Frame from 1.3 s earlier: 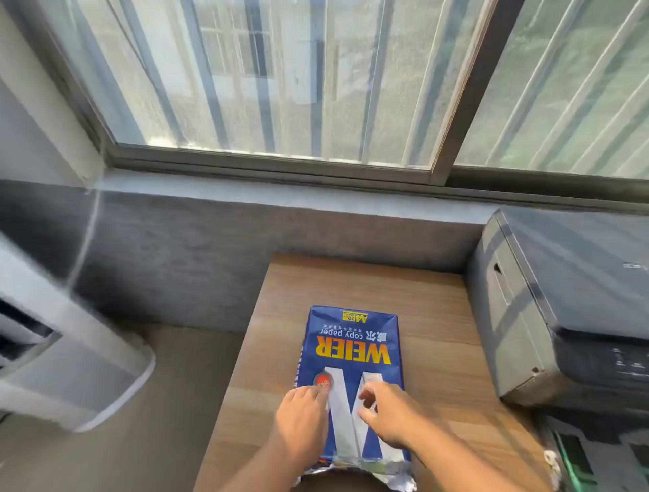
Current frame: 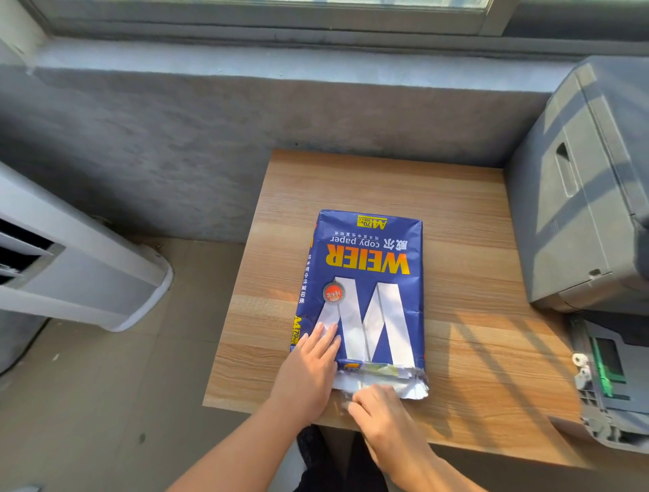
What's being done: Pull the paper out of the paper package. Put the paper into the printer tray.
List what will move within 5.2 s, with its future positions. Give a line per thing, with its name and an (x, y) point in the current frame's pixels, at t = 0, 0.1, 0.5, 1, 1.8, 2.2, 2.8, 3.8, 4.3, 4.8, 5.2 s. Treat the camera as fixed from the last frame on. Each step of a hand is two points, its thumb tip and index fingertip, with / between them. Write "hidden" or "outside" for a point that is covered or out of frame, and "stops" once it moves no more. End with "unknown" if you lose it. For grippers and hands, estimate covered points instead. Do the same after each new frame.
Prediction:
stack of white paper sheets: hidden hidden hidden hidden hidden hidden (374, 386) (363, 444) outside outside outside
left hand: (331, 363)/(334, 342) (338, 371)/(336, 344) (339, 376)/(332, 342) (341, 377)/(332, 336) (340, 379)/(333, 338) (341, 379)/(332, 336) (332, 360)/(320, 324) (301, 433)/(316, 429) outside outside outside
right hand: (356, 405)/(352, 411) (357, 419)/(350, 416) (419, 380)/(415, 368) (401, 378)/(415, 373) (389, 374)/(410, 370) (393, 372)/(410, 371) (408, 401)/(411, 372) (406, 446)/(421, 405) outside outside outside

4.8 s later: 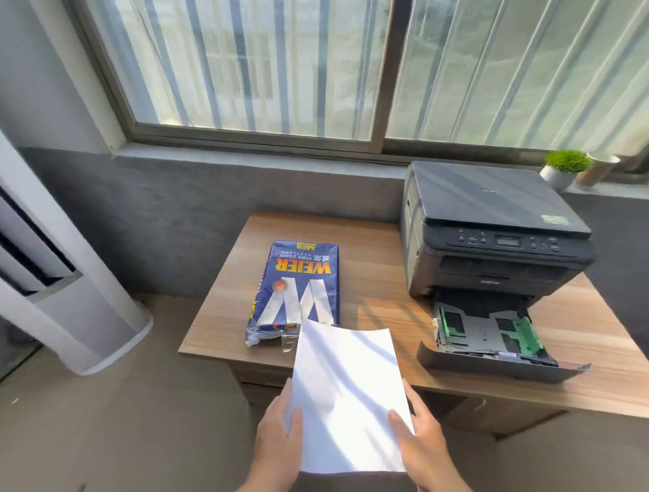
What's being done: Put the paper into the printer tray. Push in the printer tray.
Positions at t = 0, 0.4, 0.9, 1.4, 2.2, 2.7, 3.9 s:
stack of white paper sheets: (348, 398) (522, 358) (521, 347) (492, 323) (497, 316) (495, 317) (499, 312)
left hand: (298, 408)/(290, 377) (469, 368)/(459, 341) (474, 362)/(465, 342) (479, 353)/(478, 333) (460, 312)/(451, 307) (453, 320)/(447, 308) (511, 381)/(508, 364)
right hand: (389, 409)/(395, 381) (568, 373)/(565, 349) (563, 368)/(556, 348) (526, 327)/(524, 313) (537, 329)/(535, 333) (535, 330)/(533, 334) (545, 384)/(534, 371)

